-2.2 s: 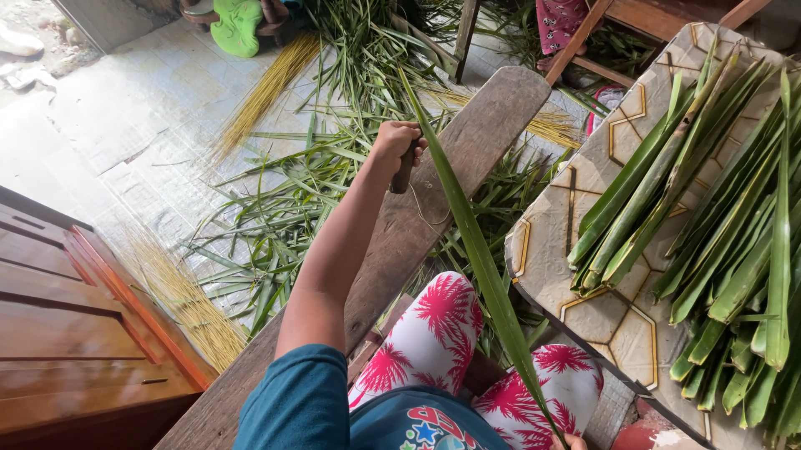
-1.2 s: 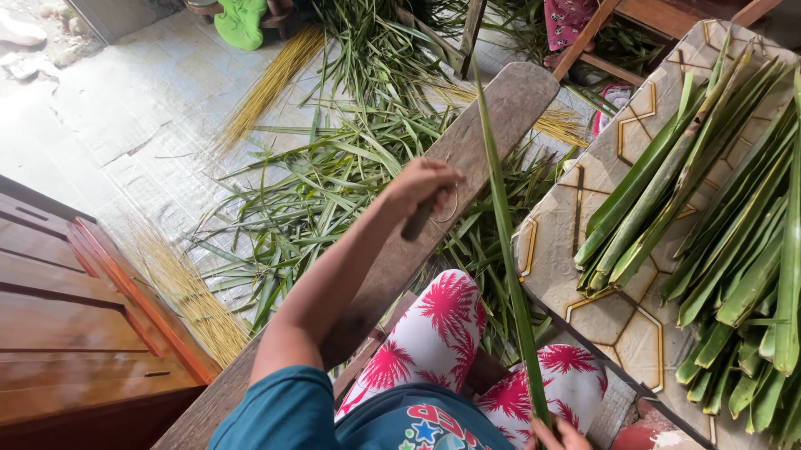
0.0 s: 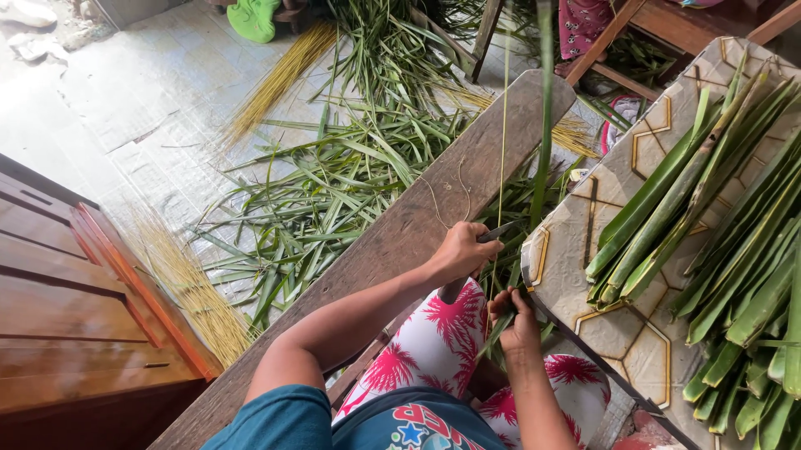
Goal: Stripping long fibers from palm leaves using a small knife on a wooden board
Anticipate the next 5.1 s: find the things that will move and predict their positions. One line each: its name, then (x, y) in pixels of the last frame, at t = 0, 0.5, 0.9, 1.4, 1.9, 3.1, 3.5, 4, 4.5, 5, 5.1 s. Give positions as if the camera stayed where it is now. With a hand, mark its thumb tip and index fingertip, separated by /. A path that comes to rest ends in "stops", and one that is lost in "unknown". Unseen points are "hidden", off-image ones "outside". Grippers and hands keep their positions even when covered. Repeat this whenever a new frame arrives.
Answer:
small knife with dark wooden handle: (473, 255) (471, 260) (472, 264) (462, 232) (490, 301) (487, 305) (487, 301) (484, 301) (470, 283) (461, 256) (459, 254)
palm leaf with long thin midrib: (502, 188) (506, 187) (515, 150) (490, 232) (524, 237) (513, 215) (515, 209) (512, 214) (503, 222) (494, 226) (493, 226)
left hand: (498, 251)/(493, 258) (497, 253)/(491, 260) (502, 257)/(496, 262) (474, 198)/(483, 199) (518, 284)/(531, 287) (515, 287)/(520, 285) (512, 283)/(518, 280) (508, 286)/(516, 286) (499, 265)/(506, 263) (487, 237)/(492, 236) (485, 235)/(490, 233)
right hand: (515, 288)/(510, 289) (506, 284)/(532, 288) (498, 281)/(490, 273) (531, 358)/(523, 350) (531, 319)/(524, 310) (525, 294)/(524, 292) (526, 291)/(525, 291) (523, 294)/(521, 297) (513, 301)/(511, 302) (506, 319)/(506, 317) (506, 321)/(506, 320)

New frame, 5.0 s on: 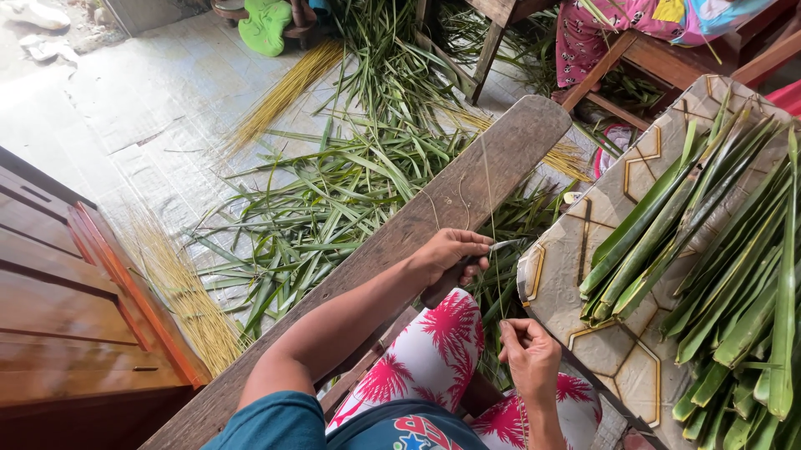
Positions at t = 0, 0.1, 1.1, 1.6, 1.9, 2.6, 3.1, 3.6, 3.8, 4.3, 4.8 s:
small knife with dark wooden handle: (461, 265) (458, 264) (435, 234) (423, 225) (416, 218) (450, 243) (473, 287) (481, 299) stops
palm leaf with long thin midrib: (493, 238) (492, 237) (480, 262) (472, 283) (477, 296) (534, 260) (541, 223) (533, 218) stops
left hand: (486, 248)/(491, 247) (485, 246)/(489, 244) (459, 213)/(464, 213) (445, 199)/(452, 199) (434, 188)/(441, 186) (474, 221)/(486, 218) (501, 274)/(520, 271) (506, 289)/(524, 287) stops
right hand: (503, 328)/(502, 327) (502, 331)/(502, 330) (508, 371)/(506, 369) (500, 386)/(497, 385) (511, 405)/(509, 404) (544, 342)/(540, 338) (541, 317)/(540, 313) (534, 310)/(532, 309) (532, 310)/(530, 309) stops

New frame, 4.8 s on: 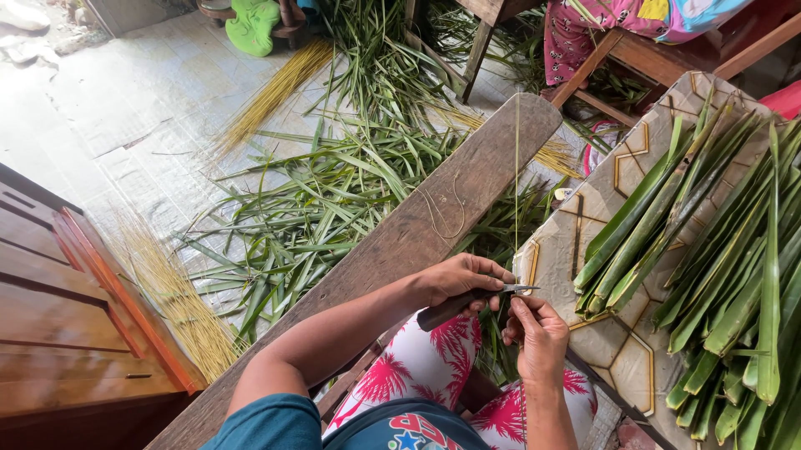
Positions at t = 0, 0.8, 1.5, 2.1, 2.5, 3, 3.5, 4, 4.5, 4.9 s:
palm leaf with long thin midrib: (517, 212) (513, 210) (510, 210) (504, 210) (509, 197) (501, 197) (490, 200) (491, 199) (495, 198) (498, 198)
left hand: (499, 287)/(512, 284) (499, 292)/(511, 291) (499, 291)/(511, 290) (497, 290)/(510, 287) (506, 274)/(514, 269) (499, 267)/(506, 260) stops
right hand: (518, 303)/(517, 302) (520, 302)/(518, 302) (518, 301)/(518, 300) (517, 298)/(517, 298) (522, 278)/(523, 282) (514, 270)/(515, 273) stops

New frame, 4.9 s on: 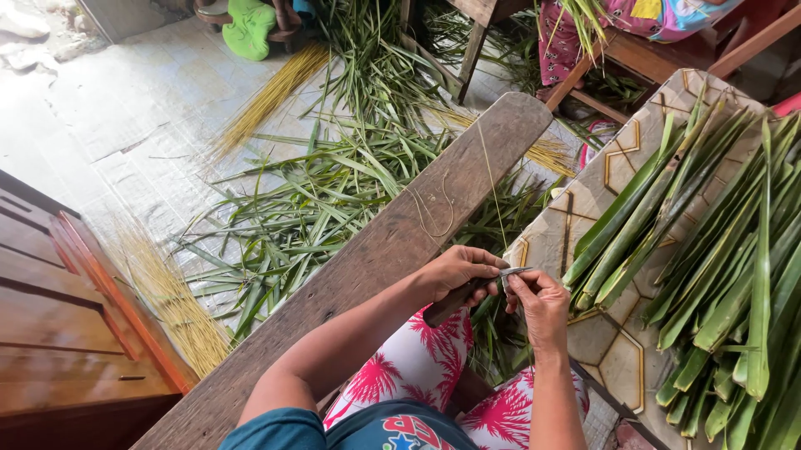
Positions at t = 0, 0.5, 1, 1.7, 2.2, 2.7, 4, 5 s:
small knife with dark wooden handle: (471, 288) (471, 287) (470, 287) (468, 287) (468, 286) (468, 284) (457, 266) (446, 251)
palm leaf with long thin midrib: (496, 200) (494, 201) (491, 201) (489, 203) (488, 202) (487, 201) (481, 209) (473, 215)
left hand: (495, 272)/(501, 266) (496, 273)/(503, 265) (495, 273)/(501, 266) (493, 273)/(499, 267) (494, 271)/(500, 266) (492, 270)/(498, 263) (479, 247)/(485, 238) (465, 227)/(470, 219)

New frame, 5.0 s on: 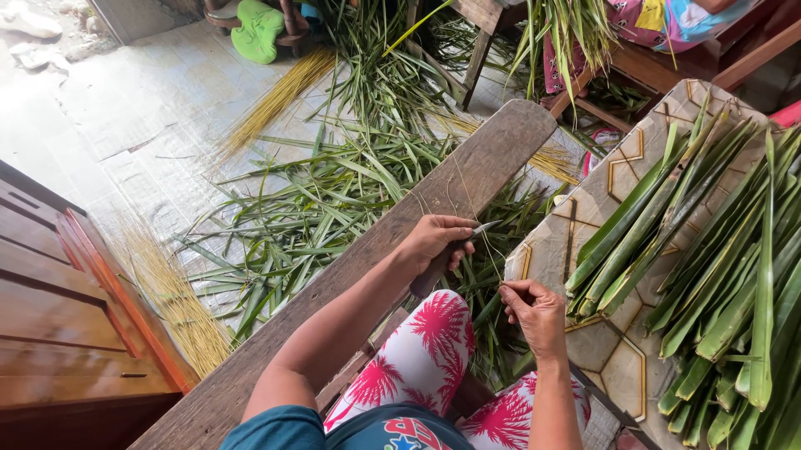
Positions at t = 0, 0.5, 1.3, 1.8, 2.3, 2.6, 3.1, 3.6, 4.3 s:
small knife with dark wooden handle: (448, 254) (441, 247) (420, 228) (401, 212) (376, 197) (353, 183) (412, 222) (470, 287) (459, 270)
palm leaf with long thin midrib: (476, 219) (473, 219) (462, 225) (454, 227) (443, 231) (433, 230) (480, 221) (485, 207) (483, 210)
left hand: (468, 231)/(472, 222) (461, 224)/(465, 215) (436, 199)/(440, 190) (415, 181)/(417, 172) (385, 163)/(387, 157) (355, 152)/(360, 145) (434, 188)/(441, 181) (495, 273)/(503, 267) (483, 252)/(489, 246)
right hand: (500, 289)/(503, 285) (499, 291)/(502, 287) (498, 296)/(500, 291) (496, 300)/(498, 294) (494, 303)/(496, 297) (497, 307)/(495, 303) (505, 288)/(506, 286) stops

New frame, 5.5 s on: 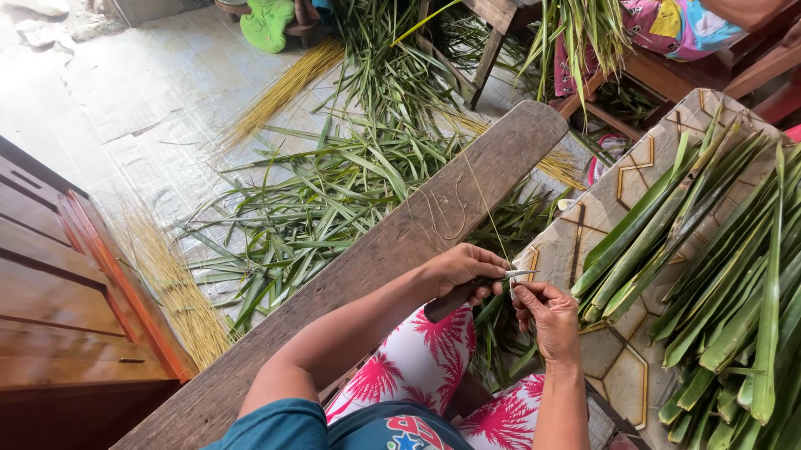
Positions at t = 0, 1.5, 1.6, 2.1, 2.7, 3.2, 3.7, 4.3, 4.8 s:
small knife with dark wooden handle: (473, 286) (421, 219) (415, 213) (400, 203) (383, 189) (364, 180) (463, 275) (471, 294) (470, 291)
palm leaf with long thin midrib: (489, 215) (474, 222) (472, 225) (468, 232) (464, 239) (476, 241) (498, 199) (488, 215) (487, 215)
left hand: (500, 271)/(507, 265) (444, 190)/(450, 182) (438, 183)/(446, 178) (418, 174)/(428, 168) (394, 159)/(403, 154) (364, 142)/(370, 134) (490, 257)/(499, 253) (496, 280)/(504, 280) (495, 278)/(502, 277)
right hand: (516, 286)/(516, 286) (510, 295)/(510, 292) (512, 297)/(510, 293) (517, 306)/(512, 301) (519, 309)/(514, 304) (522, 307)/(517, 301) (522, 291)/(522, 286) (513, 290)/(513, 286) (511, 291)/(511, 287)

